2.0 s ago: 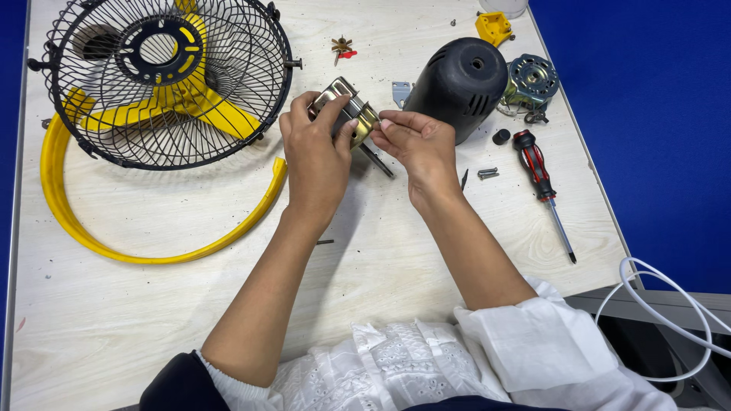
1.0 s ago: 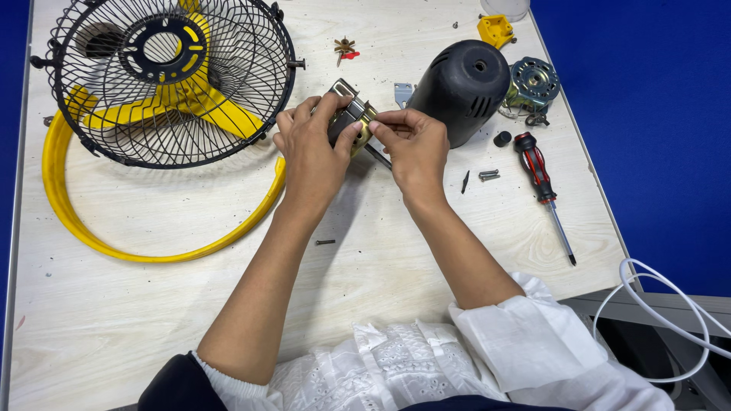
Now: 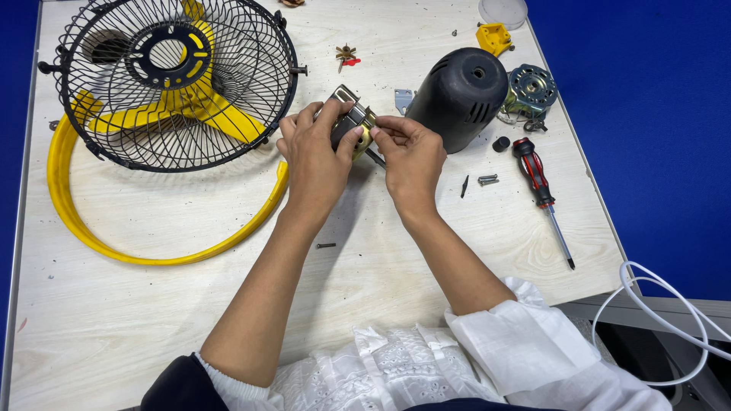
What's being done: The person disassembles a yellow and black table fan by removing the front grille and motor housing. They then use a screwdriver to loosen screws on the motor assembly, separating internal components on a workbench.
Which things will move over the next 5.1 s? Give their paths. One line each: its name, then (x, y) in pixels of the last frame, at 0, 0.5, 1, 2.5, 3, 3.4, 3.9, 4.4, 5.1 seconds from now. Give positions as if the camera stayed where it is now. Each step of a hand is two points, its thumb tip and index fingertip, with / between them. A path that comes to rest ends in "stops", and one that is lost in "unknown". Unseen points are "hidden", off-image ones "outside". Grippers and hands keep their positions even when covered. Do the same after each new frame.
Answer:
right hand: (373, 130)/(376, 120) (372, 126)/(375, 122) (371, 125)/(373, 121) (376, 123)/(374, 118) (380, 117)/(373, 117) (382, 113)/(374, 119) (372, 124)/(372, 118) (380, 115)/(372, 118) (374, 123)/(372, 119)

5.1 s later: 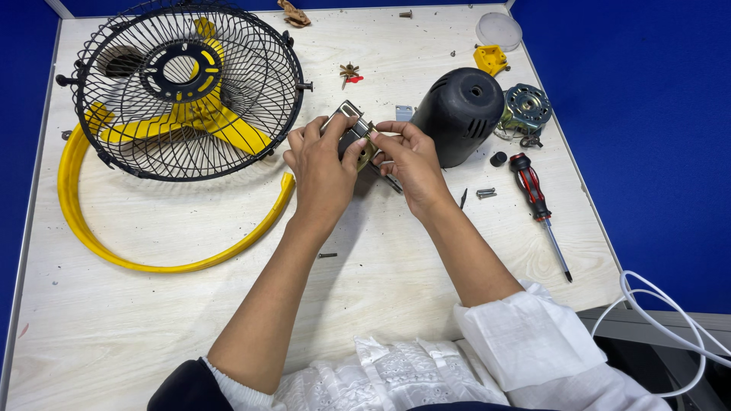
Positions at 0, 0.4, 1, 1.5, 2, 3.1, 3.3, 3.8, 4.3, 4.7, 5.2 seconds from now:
right hand: (377, 134)/(375, 131) (377, 134)/(375, 129) (378, 131)/(375, 129) (376, 132)/(376, 129) (378, 131)/(375, 128) (381, 122)/(373, 127) (380, 146)/(382, 128) (366, 176)/(372, 136) (366, 172)/(372, 132) (374, 171)/(378, 127) (377, 178)/(373, 129)

